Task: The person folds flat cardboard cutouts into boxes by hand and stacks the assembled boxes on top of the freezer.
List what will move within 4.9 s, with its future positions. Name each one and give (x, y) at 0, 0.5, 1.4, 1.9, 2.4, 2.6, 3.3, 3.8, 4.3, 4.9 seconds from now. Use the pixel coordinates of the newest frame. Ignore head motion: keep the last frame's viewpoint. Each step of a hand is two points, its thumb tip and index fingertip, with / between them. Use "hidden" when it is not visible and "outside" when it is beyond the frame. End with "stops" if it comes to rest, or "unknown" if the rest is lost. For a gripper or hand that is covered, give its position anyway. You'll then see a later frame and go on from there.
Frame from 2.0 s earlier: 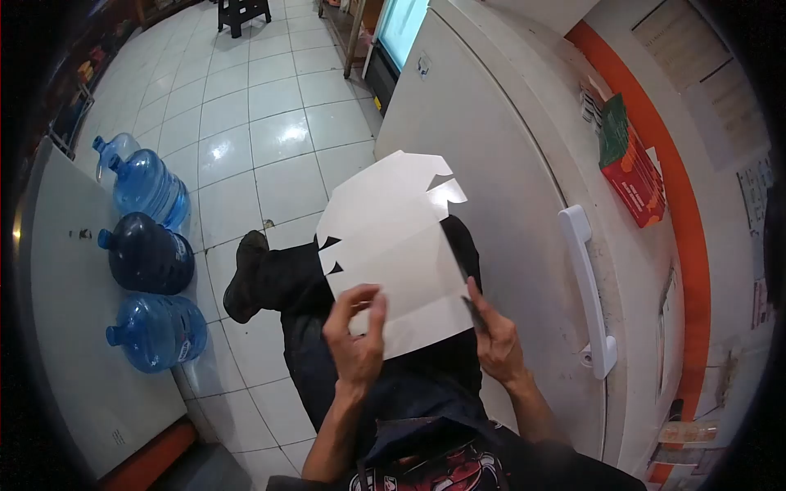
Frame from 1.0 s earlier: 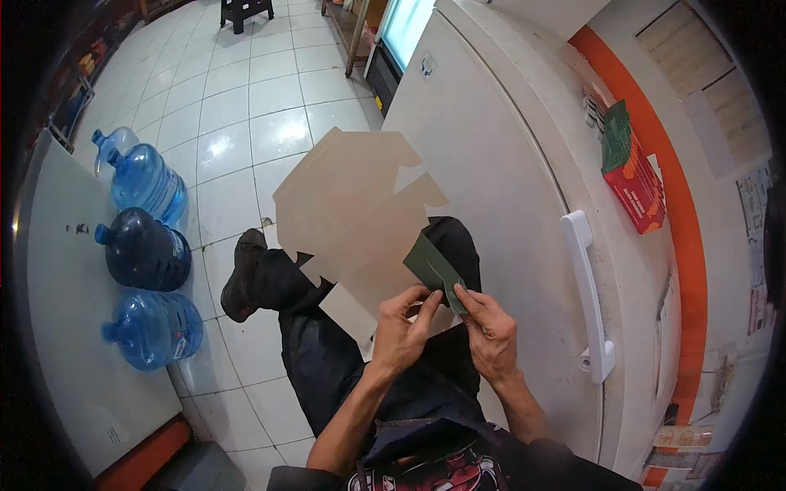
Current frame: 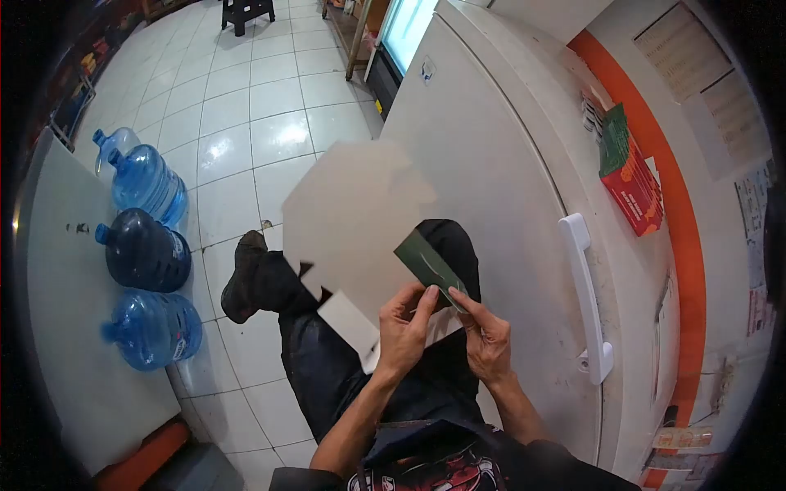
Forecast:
red and green cardboard box with white inside: (368, 243) (360, 239) (399, 255) (398, 240) (397, 233) (396, 233) (387, 226) (467, 73) (649, 124) (632, 149)
left hand: (435, 291)/(443, 286) (444, 302)/(447, 302) (383, 330)/(388, 313) (416, 293)/(406, 285) (415, 287)/(408, 287) (416, 287)/(410, 290) (419, 310)/(414, 297) (373, 315)/(371, 303) (354, 307)/(347, 291) (357, 305)/(349, 289)
right hand: (461, 312)/(456, 288) (451, 306)/(453, 274) (471, 322)/(493, 275) (438, 351)/(441, 327) (446, 306)/(451, 298) (442, 304)/(448, 296) (446, 303)/(444, 292) (535, 160)/(525, 155) (649, 148)/(647, 134) (640, 145)/(632, 144)

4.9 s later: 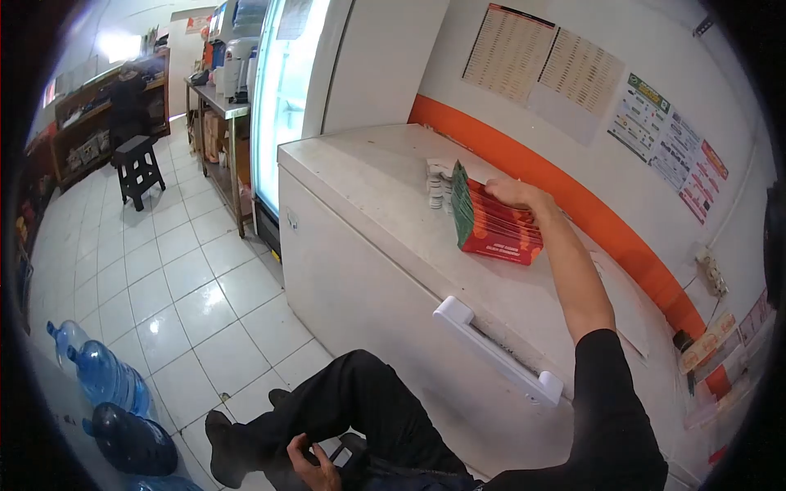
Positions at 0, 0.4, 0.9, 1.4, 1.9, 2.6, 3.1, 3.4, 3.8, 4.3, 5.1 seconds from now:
red and green cardboard cutout with white back: hidden (616, 294) (616, 294) (616, 294) (616, 294) (616, 294) (616, 294) (615, 293) (616, 292) (655, 156) (325, 438)
left hand: (315, 445)/(303, 435) (317, 447)/(305, 436) (315, 450)/(303, 440) (313, 446)/(300, 436) (309, 448)/(295, 438) (309, 449)/(296, 439) (311, 447)/(298, 437) (313, 447)/(299, 437) (305, 446)/(295, 437) (306, 446)/(297, 436) (283, 455)/(288, 443)
right hand: (487, 189)/(482, 191) (474, 180)/(487, 195) (562, 227)/(584, 218) (601, 312)/(611, 311) (608, 321)/(612, 314) (609, 325)/(614, 319) (612, 326)/(617, 314) (610, 321)/(612, 311) (620, 297)/(622, 296) (751, 184)/(746, 172) (361, 430)/(361, 390)

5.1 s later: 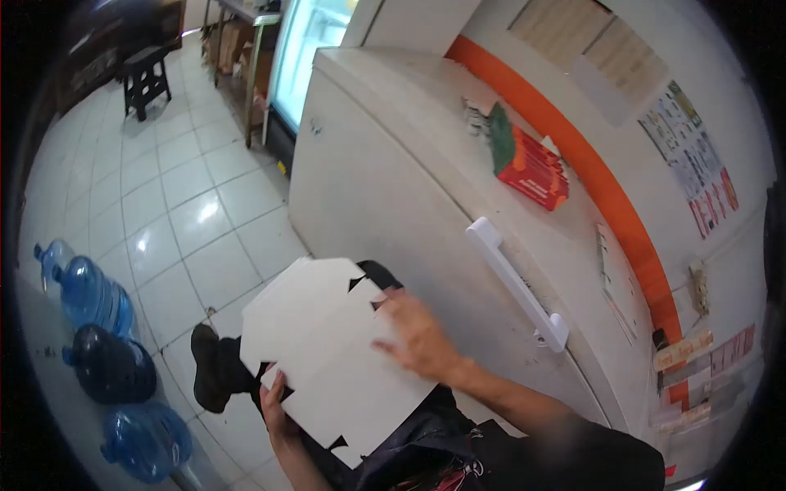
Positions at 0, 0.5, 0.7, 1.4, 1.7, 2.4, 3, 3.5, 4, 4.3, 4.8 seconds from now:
red and green cardboard cutout with white back: (334, 354) (356, 343) (353, 339) (350, 330) (344, 321) (349, 318) (367, 296) (363, 300) (353, 299) (348, 309) (350, 317)
left hand: (281, 373)/(285, 360) (294, 349)/(295, 346) (313, 377)/(302, 373) (314, 369)/(310, 371) (312, 362)/(307, 363) (316, 358)/(311, 359) (362, 384)/(342, 370) (359, 375)/(361, 380) (358, 379)/(349, 371) (327, 379)/(335, 378) (334, 381)/(342, 383)
right hand: (375, 346)/(381, 301) (419, 359)/(436, 317) (416, 350)/(433, 315) (429, 338)/(435, 326) (434, 361)/(436, 349) (411, 358)/(418, 357) (412, 350)/(417, 354) (412, 352)/(417, 356) (425, 352)/(438, 328) (431, 337)/(422, 345) (422, 353)/(395, 325)

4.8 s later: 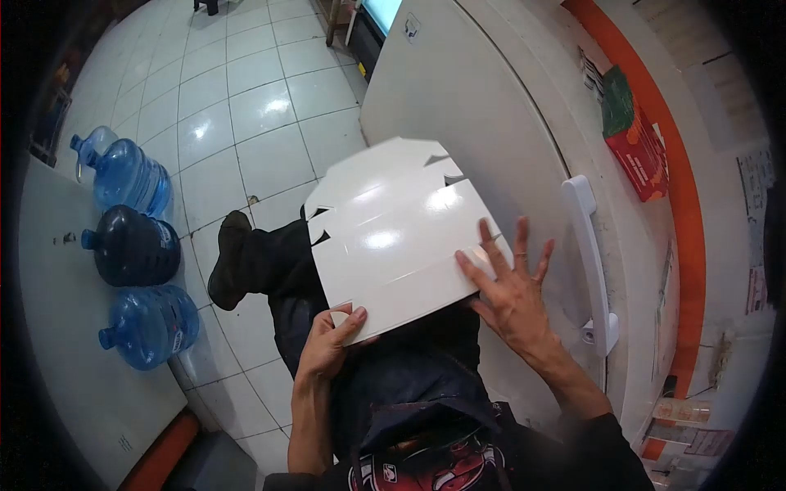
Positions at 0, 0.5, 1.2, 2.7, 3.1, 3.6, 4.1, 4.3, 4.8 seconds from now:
red and green cardboard cutout with white back: (403, 239) (388, 236) (401, 227) (416, 219) (421, 222) (410, 221) (410, 234) (410, 238) (409, 243)
left hand: (361, 308)/(370, 312) (371, 310)/(375, 316) (375, 314)/(367, 307) (376, 278)/(366, 274) (385, 288)/(375, 285) (377, 293)/(370, 288) (334, 301)/(351, 294) (322, 303)/(333, 292) (341, 315)/(331, 289)
right hand: (469, 304)/(452, 263) (444, 279)/(425, 254) (448, 311)/(432, 291) (461, 309)/(476, 279) (433, 285)/(416, 291) (480, 268)/(459, 274) (512, 283)/(511, 259) (481, 346)/(481, 333) (459, 353)/(454, 322)

